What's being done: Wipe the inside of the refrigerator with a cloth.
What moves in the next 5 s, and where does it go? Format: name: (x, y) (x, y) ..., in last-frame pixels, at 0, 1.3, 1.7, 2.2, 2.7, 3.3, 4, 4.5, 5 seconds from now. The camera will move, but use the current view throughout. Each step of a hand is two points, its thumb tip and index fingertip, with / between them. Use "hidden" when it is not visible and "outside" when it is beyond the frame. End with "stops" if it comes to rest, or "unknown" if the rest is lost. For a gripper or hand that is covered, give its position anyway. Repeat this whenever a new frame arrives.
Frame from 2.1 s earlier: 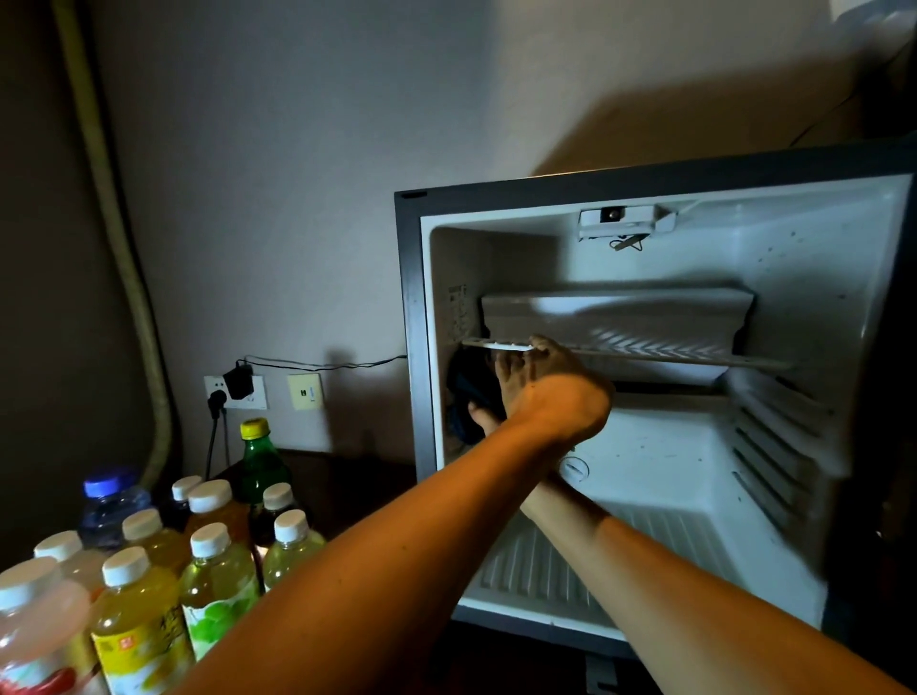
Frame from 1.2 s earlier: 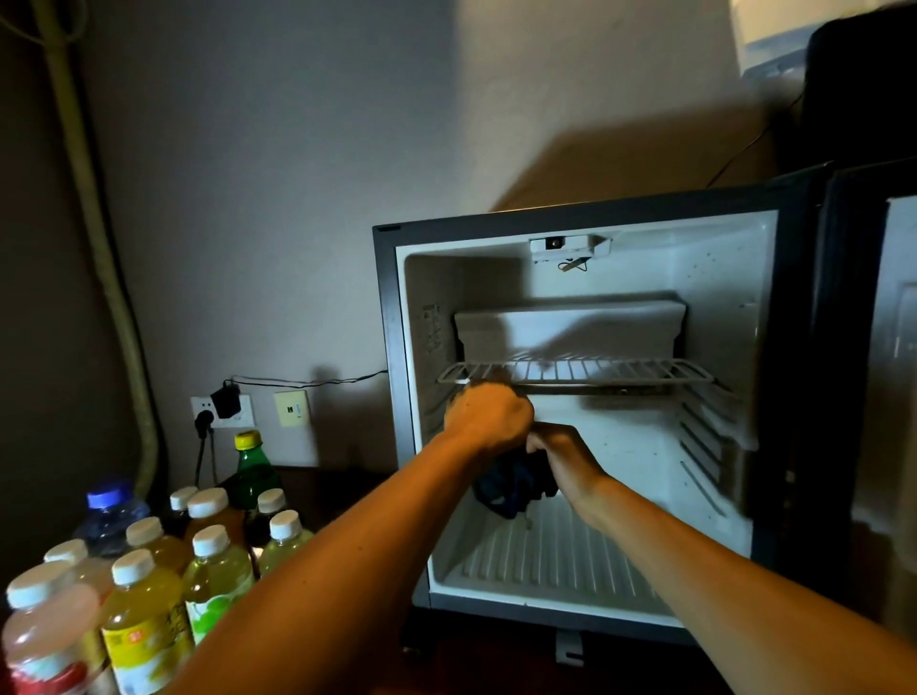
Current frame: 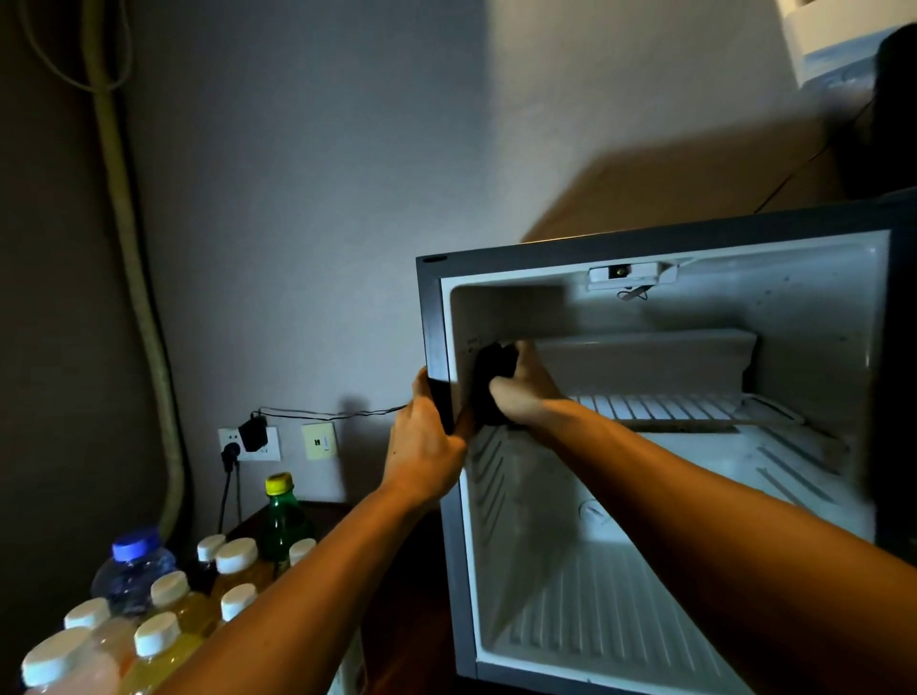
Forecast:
dark cleaning cloth: (491, 381) (490, 340) (481, 347) (531, 390) (577, 408) (692, 411) (797, 326) (755, 306) (722, 305)
left hand: (472, 409)/(440, 379) (473, 392)/(446, 367) (465, 401)/(438, 373) (495, 413)/(469, 368) (594, 407)/(575, 387) (720, 432)/(660, 379) (913, 465)/(840, 406) (864, 470)/(799, 422) (799, 460)/(786, 428)
right hand: (495, 378)/(504, 349) (495, 331)/(499, 301) (477, 343)/(467, 302) (557, 370)/(517, 375) (594, 393)/(568, 388) (669, 403)/(673, 377) (800, 394)/(758, 353) (810, 354)/(761, 313) (739, 347)/(716, 314)

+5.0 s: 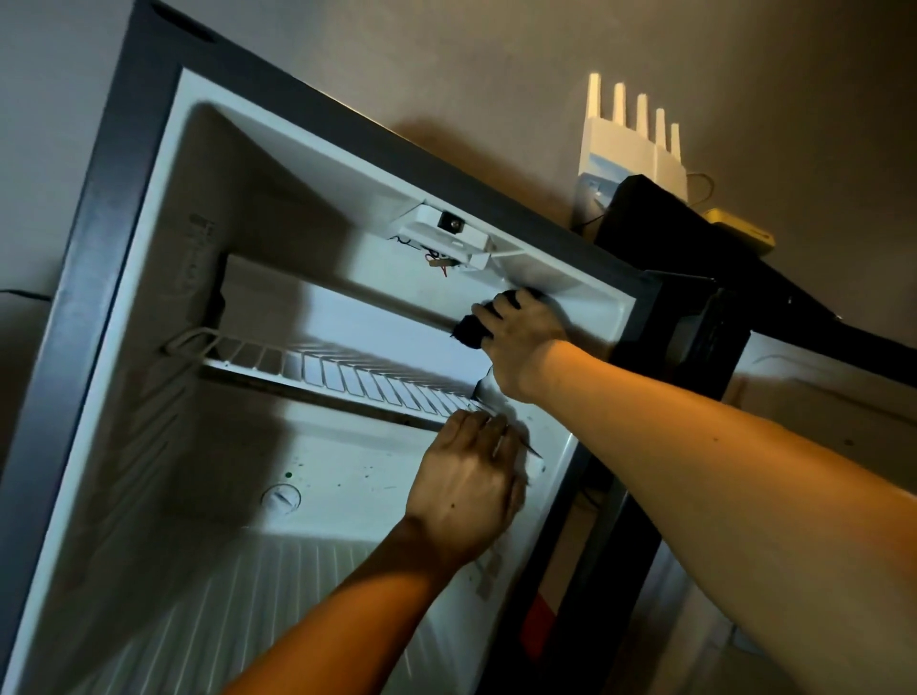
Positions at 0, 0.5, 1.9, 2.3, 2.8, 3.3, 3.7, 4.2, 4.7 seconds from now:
dark cleaning cloth: (490, 315) (501, 342) (496, 412) (584, 473) (505, 458) (461, 482) (467, 485) (447, 547) (442, 542)
left hand: (512, 471)/(505, 440) (487, 476)/(492, 444) (437, 462)/(450, 425) (452, 479)/(471, 406) (450, 415)/(511, 437) (455, 479)/(448, 452) (422, 519)/(470, 469) (424, 463)/(441, 415) (426, 431)/(427, 409)
right hand: (491, 358)/(481, 321) (525, 379)/(505, 356) (528, 401)/(523, 424) (580, 432)/(580, 443) (561, 418)/(491, 413) (433, 453)/(432, 472) (468, 483)/(464, 440) (463, 543)/(466, 534) (458, 518)/(461, 502)

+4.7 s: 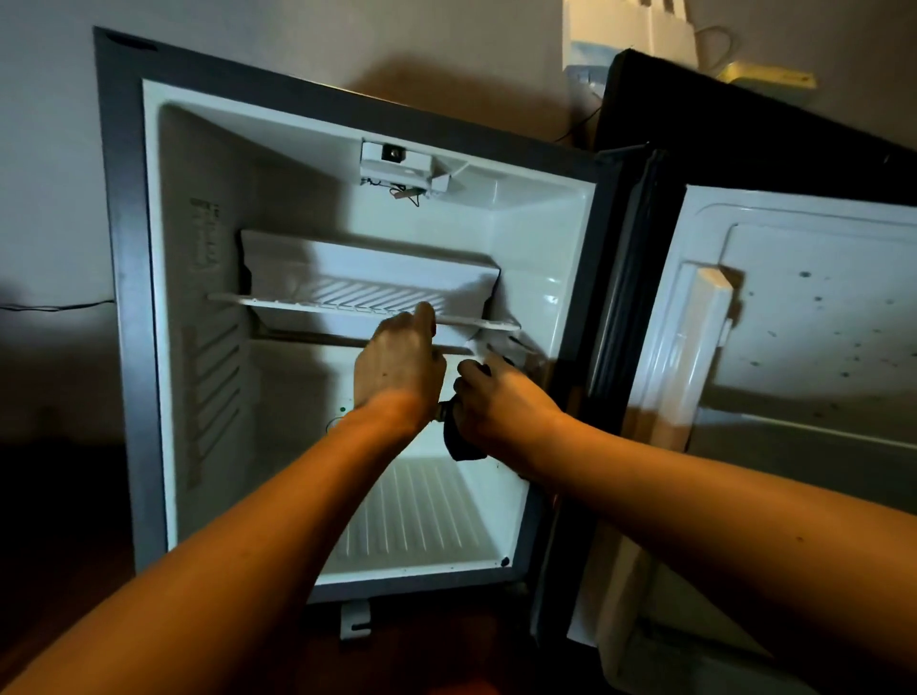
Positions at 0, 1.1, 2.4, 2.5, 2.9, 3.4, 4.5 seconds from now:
dark cleaning cloth: (460, 434) (455, 389) (493, 459) (498, 457) (490, 458) (464, 455) (466, 409)
left hand: (428, 345)/(425, 327) (395, 288)/(408, 289) (399, 306)/(405, 316) (400, 311)/(406, 322) (400, 332)/(409, 304) (435, 404)/(446, 440) (462, 408)/(439, 370)
right hand: (469, 413)/(474, 402) (469, 359)/(464, 318) (486, 395)/(496, 378) (490, 384)/(494, 365) (478, 396)/(483, 357) (466, 400)/(486, 379) (451, 408)/(428, 356)

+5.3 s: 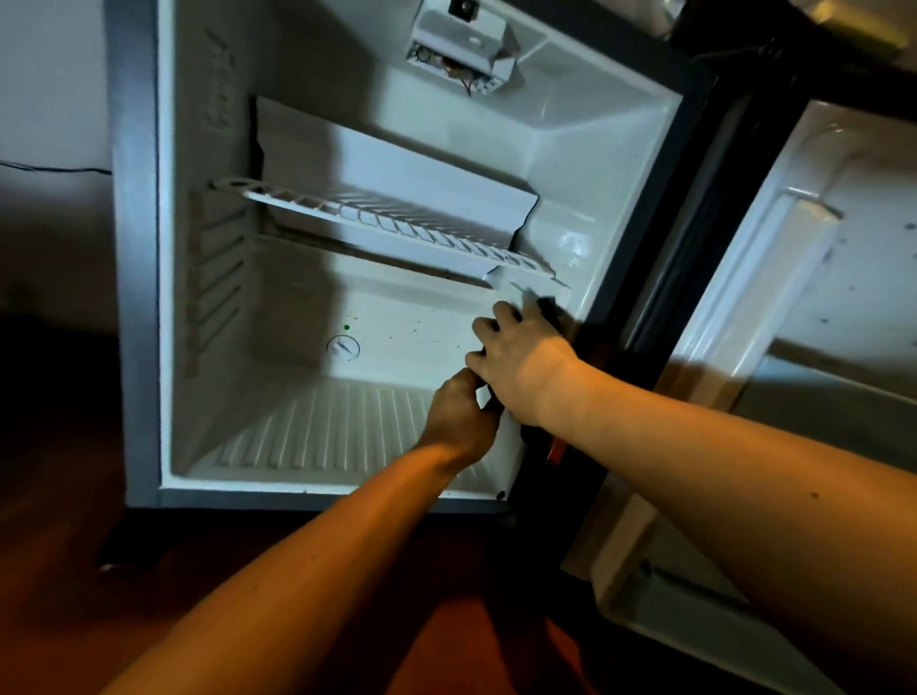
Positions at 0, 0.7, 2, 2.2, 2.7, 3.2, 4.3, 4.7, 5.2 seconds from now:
dark cleaning cloth: (496, 397) (330, 336) (410, 328) (392, 329) (338, 323) (448, 326) (491, 427) (454, 345) (474, 376)
left hand: (500, 392)/(499, 372) (337, 362)/(317, 338) (413, 368)/(407, 343) (396, 364)/(389, 329) (347, 358)/(325, 333) (434, 371)/(438, 343) (476, 438)/(488, 426) (429, 384)/(456, 351) (489, 395)/(501, 391)
right hand: (508, 392)/(481, 347) (356, 345)/(321, 322) (422, 358)/(411, 343) (405, 341)/(394, 328) (354, 364)/(337, 344) (435, 354)/(425, 331) (476, 402)/(487, 416) (458, 344)/(449, 337) (487, 379)/(469, 359)

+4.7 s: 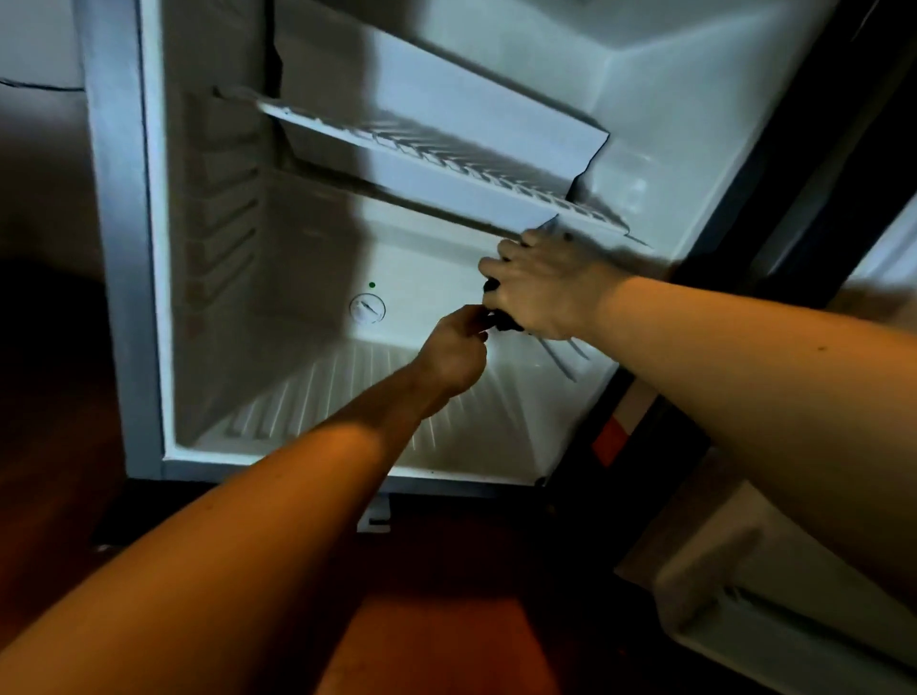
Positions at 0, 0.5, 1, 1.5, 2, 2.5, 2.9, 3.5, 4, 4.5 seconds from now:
dark cleaning cloth: (497, 311) (520, 347) (540, 308) (560, 368) (436, 317) (452, 300) (480, 325) (502, 397) (569, 442) (654, 434)
left hand: (466, 353)/(497, 317) (537, 370)/(550, 366) (541, 357)/(551, 335) (549, 413)/(564, 360) (440, 340)/(450, 332) (458, 330)/(466, 323) (486, 343)/(492, 331) (502, 402)/(500, 396) (528, 447)/(563, 443) (626, 350)/(682, 385)
right hand: (503, 310)/(491, 301) (536, 353)/(513, 327) (557, 319)/(537, 296) (573, 360)/(563, 331) (464, 331)/(463, 332) (463, 318)/(460, 308) (488, 356)/(480, 311) (505, 399)/(517, 382) (571, 435)/(581, 429) (699, 423)/(658, 343)

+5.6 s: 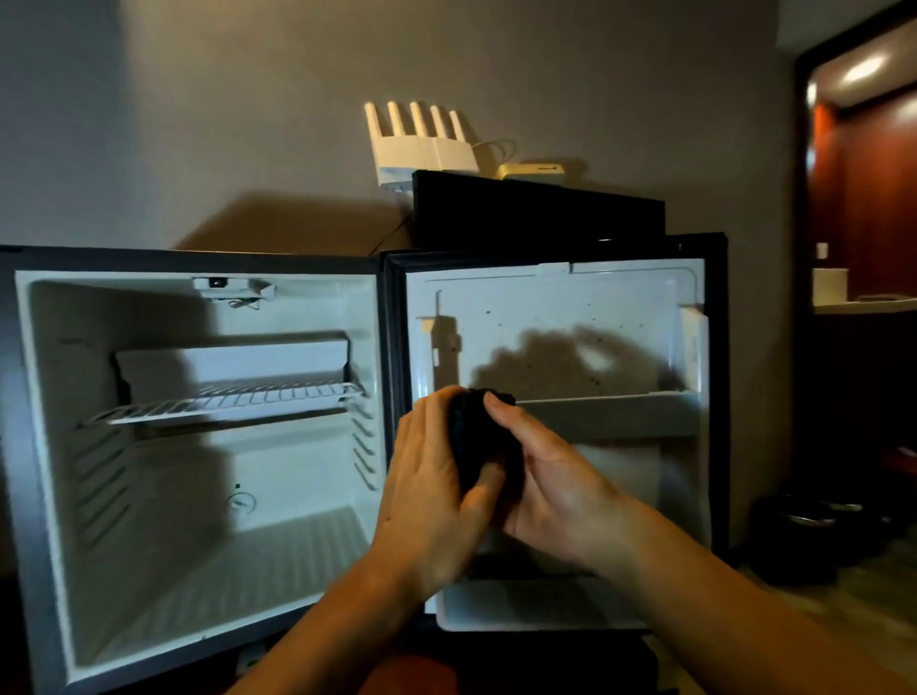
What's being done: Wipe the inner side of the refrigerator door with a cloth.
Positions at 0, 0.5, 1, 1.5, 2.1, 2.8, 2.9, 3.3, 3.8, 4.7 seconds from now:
dark cleaning cloth: (481, 437) (593, 374) (637, 365) (639, 306) (627, 334) (618, 345) (623, 352) (613, 353) (618, 336) (623, 344)
left hand: (497, 463)/(479, 393) (600, 412)/(591, 339) (653, 400)/(630, 334) (555, 418)/(539, 409) (534, 428)/(531, 407) (533, 445)/(528, 397) (538, 459)/(527, 400) (513, 459)/(521, 395) (526, 453)/(521, 398) (537, 452)/(522, 395)
right hand: (481, 399)/(437, 410) (603, 345)/(586, 342) (629, 347)/(618, 327) (637, 338)/(627, 290) (658, 354)/(626, 336) (663, 366)/(621, 361) (680, 371)/(631, 369) (663, 364)/(619, 367) (658, 345)/(624, 346) (647, 353)/(624, 348)

